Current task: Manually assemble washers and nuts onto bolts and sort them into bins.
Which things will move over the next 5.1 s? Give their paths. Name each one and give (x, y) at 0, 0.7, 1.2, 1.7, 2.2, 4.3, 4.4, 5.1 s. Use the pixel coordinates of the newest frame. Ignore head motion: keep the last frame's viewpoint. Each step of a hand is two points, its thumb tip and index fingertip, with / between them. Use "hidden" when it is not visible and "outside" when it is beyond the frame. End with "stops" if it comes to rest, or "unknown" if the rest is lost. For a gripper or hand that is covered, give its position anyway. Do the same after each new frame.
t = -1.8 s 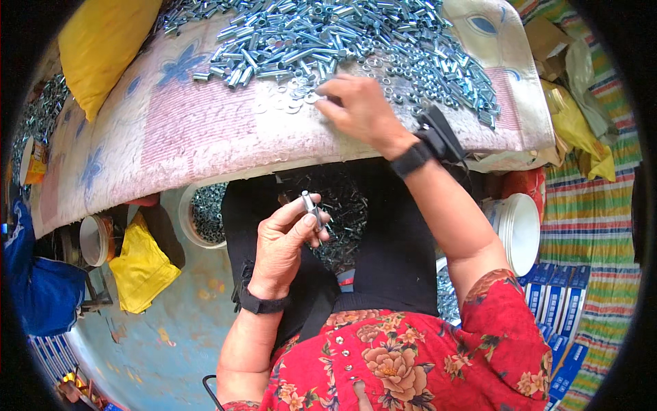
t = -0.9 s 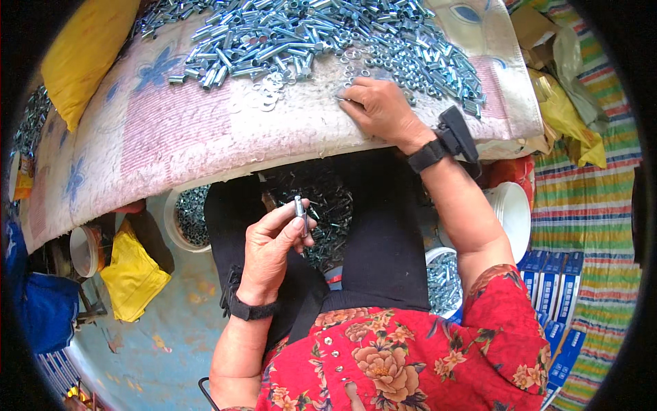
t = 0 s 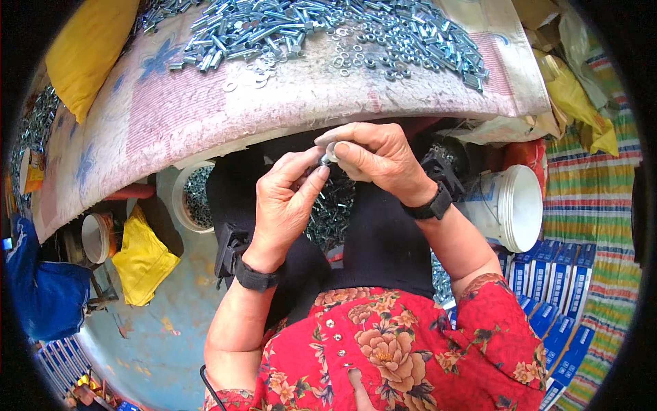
steel bolt with sleeve: (324, 162) (330, 154) (333, 153) (332, 162) (343, 179) (318, 173) (313, 176) hidden
flat steel washer: (332, 152) (329, 158) (331, 157) (332, 162) (343, 180) (318, 173) hidden hidden
steel hex nut: hidden (410, 76) (367, 103) (337, 156) (350, 176) (325, 165) hidden hidden
left hand: (325, 174)/(324, 151) (331, 170)/(331, 150) (333, 169)/(333, 151) (332, 174)/(331, 155) (338, 188)/(347, 173) (321, 187)/(318, 173) (324, 186)/(315, 174) (241, 50)/(243, 39)
right hand: (338, 148)/(322, 148) (408, 81)/(410, 70) (374, 111)/(369, 96) (348, 166)/(342, 152) (361, 179)/(351, 170) (322, 169)/(332, 160) (316, 168)/(338, 166) (328, 53)/(329, 48)

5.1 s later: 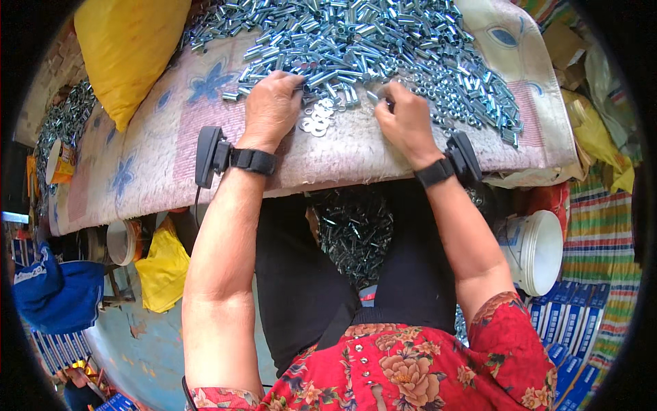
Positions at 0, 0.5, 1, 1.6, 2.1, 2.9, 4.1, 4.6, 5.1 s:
steel sleeve tube: hidden (298, 111) (344, 198) (337, 218) (317, 226) (322, 239) (370, 207) (384, 211) hidden
steel bolt: (374, 98) (393, 124) (378, 223) (365, 242) (312, 218) (319, 232) (372, 201) (388, 203) (385, 204)
flat steel washer: hidden hidden hidden hidden hidden hidden (377, 195) (388, 208) (385, 207)
left hand: (298, 89)/(299, 77) (289, 112)/(298, 106) (327, 200)/(340, 184) (326, 216)/(338, 208) (307, 222)/(322, 208) (315, 233)/(327, 221) (371, 216)/(373, 199) (388, 219)/(389, 202) unknown
right hand: (382, 102)/(382, 96) (415, 136)/(414, 132) (396, 239)/(402, 227) (369, 267)/(388, 249) (344, 165)/(347, 143) (363, 80)/(364, 86) (381, 185)/(374, 186) (402, 205)/(383, 194) (434, 117)/(434, 108)

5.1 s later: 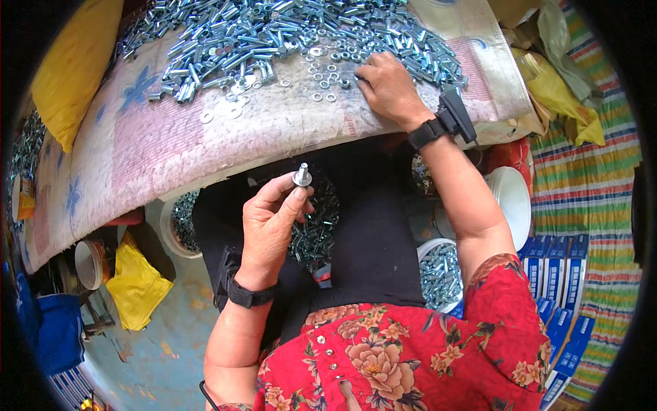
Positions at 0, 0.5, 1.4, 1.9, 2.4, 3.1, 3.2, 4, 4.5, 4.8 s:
steel bolt: (309, 175) (307, 175) (304, 192) (331, 201) (280, 188) hidden hidden hidden hidden hidden
flat steel washer: (308, 178) (306, 178) (303, 193) (326, 204) (279, 190) hidden hidden hidden hidden hidden
steel hex nut: hidden (310, 166) (310, 187) (338, 198) (282, 180) hidden hidden hidden hidden hidden
steel sleeve tube: hidden hidden hidden hidden hidden (148, 97) (158, 96) (188, 125) (269, 185) (269, 196)
steel bolt: hidden hidden hidden hidden hidden hidden hidden (295, 159) (313, 206) (302, 222)
right hand: (361, 81)/(360, 72) (320, 172)/(308, 161) (316, 197)/(312, 184) (344, 101)/(324, 105) (290, 191)/(278, 174) (235, 79)/(238, 76) (236, 82)/(237, 76) (311, 158)/(308, 158) (332, 224)/(339, 204) (312, 251)/(325, 238)

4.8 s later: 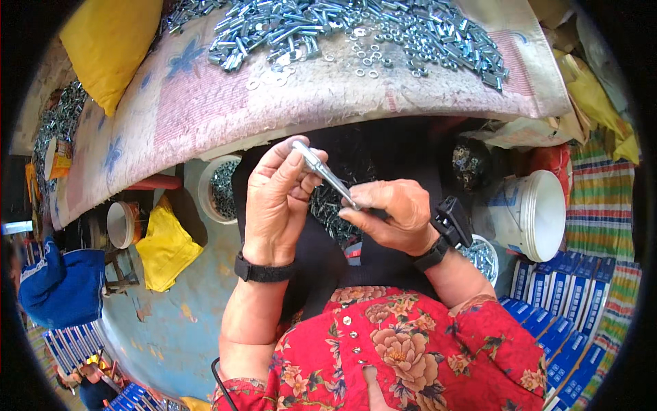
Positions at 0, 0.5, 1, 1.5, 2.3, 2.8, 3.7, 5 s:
steel sleeve tube: (307, 155) (319, 184) (274, 181) (292, 189) (295, 187) (319, 162) hidden hidden
steel bolt: (337, 185) (318, 180) (273, 176) (292, 184) (295, 181) (321, 158) (341, 149) (339, 161)
flat steel washer: hidden hidden hidden hidden hidden (318, 151) (339, 154) (338, 162)
steel hex nut: hidden hidden hidden hidden hidden hidden (388, 62) (343, 156)
left hand: (291, 156)/(300, 139) (313, 179)/(322, 167) (263, 177)/(277, 159) (283, 185)/(295, 172) (289, 186)/(299, 170) (321, 172)/(322, 154) (340, 167)/(342, 150) (337, 176)/(338, 159)
right hand: (343, 216)/(358, 203) (316, 217)/(338, 172) (283, 63)/(277, 58) (348, 69)/(344, 64) (303, 71)/(314, 62) (324, 148)/(315, 146) (389, 76)/(398, 70) (350, 168)/(346, 152)

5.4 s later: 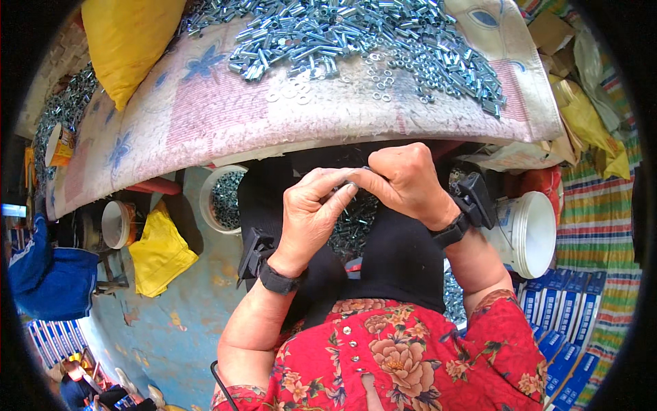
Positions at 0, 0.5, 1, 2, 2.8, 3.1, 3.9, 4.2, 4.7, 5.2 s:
steel bolt: (342, 168) (327, 152) (352, 202) hidden hidden hidden hidden hidden hidden hidden
flat steel washer: (342, 171) (326, 158) (357, 202) hidden hidden hidden hidden hidden hidden hidden
steel hex nut: (345, 164) (327, 151) (362, 202) hidden hidden hidden hidden hidden hidden hidden
left hand: (355, 192)/(357, 175) (326, 173)/(330, 158) (350, 201)/(345, 171) (199, 19)/(180, 28) outside outside (229, 3)/outside (235, 0)/outside (241, 0)/outside (243, 1)/outside
right hand: (359, 171)/(379, 175) (350, 202)/(339, 168) (368, 159)/(387, 161) (327, 10)/outside (327, 11)/outside (326, 14)/outside (325, 16)/(335, 2) (331, 16)/(337, 0) (337, 14)/outside (338, 13)/outside

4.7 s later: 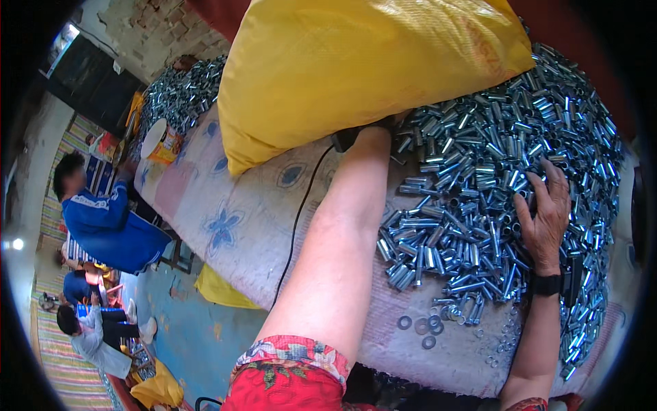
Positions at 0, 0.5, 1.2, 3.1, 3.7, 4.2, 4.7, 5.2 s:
left hand: (417, 89)/(406, 69) (420, 91)/(409, 74) (424, 102)/(417, 83) (348, 236)/(340, 200) (346, 229)/(339, 194) (343, 221)/(336, 190) (347, 239)/(337, 205) (346, 268)/(336, 233)
right hand: (522, 198)/(533, 176) (523, 197)/(534, 175) (517, 197)/(532, 178) (565, 155)/(564, 130) (460, 353)/(446, 342) (453, 351)/(443, 340) (449, 352)/(453, 333) (450, 349)/(455, 328)

